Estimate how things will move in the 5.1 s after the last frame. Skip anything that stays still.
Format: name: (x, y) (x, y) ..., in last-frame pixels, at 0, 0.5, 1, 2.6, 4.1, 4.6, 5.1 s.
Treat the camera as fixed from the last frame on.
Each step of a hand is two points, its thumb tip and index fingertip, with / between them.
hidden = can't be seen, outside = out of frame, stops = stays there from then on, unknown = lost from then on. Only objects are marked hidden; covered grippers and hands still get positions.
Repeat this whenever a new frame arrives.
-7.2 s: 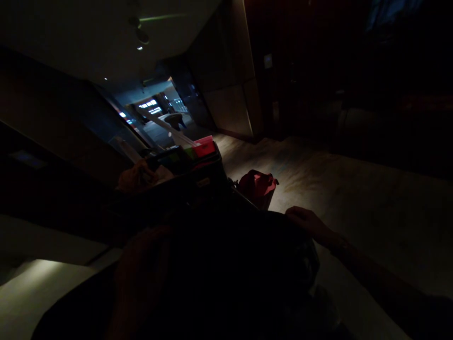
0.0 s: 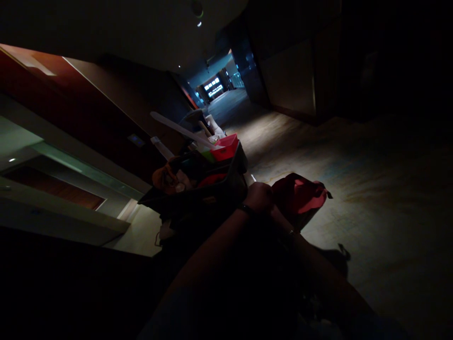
large black bag: (237, 279) (238, 284) (238, 283) (237, 278) (236, 285) (242, 288) (219, 284)
left hand: (268, 195)/(273, 196) (261, 200)/(265, 198) (259, 213)/(258, 202) (252, 204)/(255, 204) (252, 203)/(255, 204) (250, 206)/(253, 205) (140, 287)/(132, 275)

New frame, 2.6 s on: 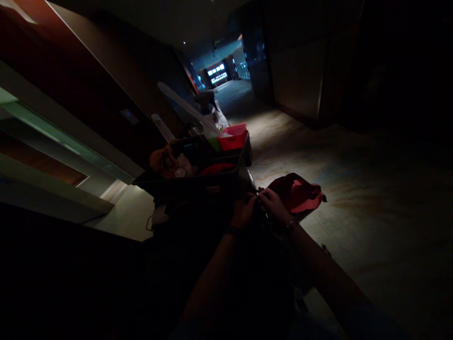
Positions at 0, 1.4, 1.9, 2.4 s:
large black bag: (234, 269) (232, 276) (238, 279) (214, 274)
left hand: (254, 197)/(257, 199) (254, 197)/(256, 198) (252, 199)/(255, 199) (129, 271)/(120, 258)
right hand: (257, 195)/(261, 197) (260, 197)/(260, 197) (266, 206)/(264, 205) (212, 240)/(214, 235)

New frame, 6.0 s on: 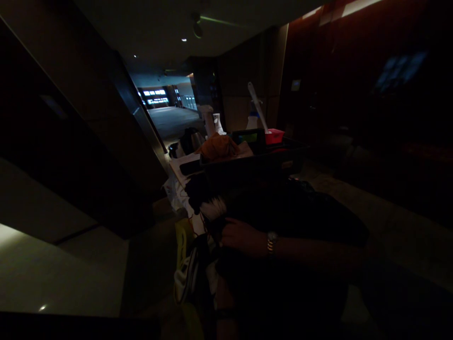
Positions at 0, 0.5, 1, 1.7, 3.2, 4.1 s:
large black bag: (294, 253) (295, 262) (293, 271) (286, 271) (270, 248) (271, 247)
right hand: (230, 248)/(223, 247) (244, 248)/(233, 245) (230, 237)/(231, 240) (218, 238)/(214, 238) (212, 238)/(214, 242) (205, 243)/(217, 245)

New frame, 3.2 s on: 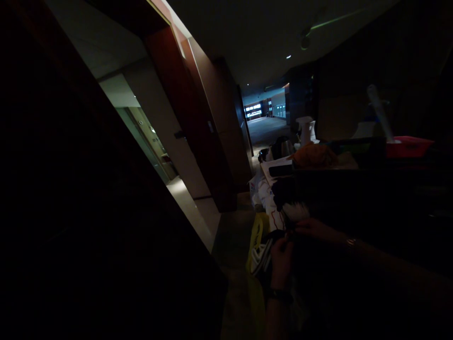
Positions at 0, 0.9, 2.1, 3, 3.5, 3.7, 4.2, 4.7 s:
large black bag: (361, 274) (364, 273) (371, 268) (422, 322) (410, 312) (397, 306) (381, 282) (367, 258)
right hand: (291, 228)/(290, 234) (286, 228)/(294, 238) (292, 234)/(288, 232) (307, 238)/(307, 238) (292, 236)/(289, 235) (293, 234)/(291, 237) (294, 240)/(294, 242) (292, 235)/(286, 234)

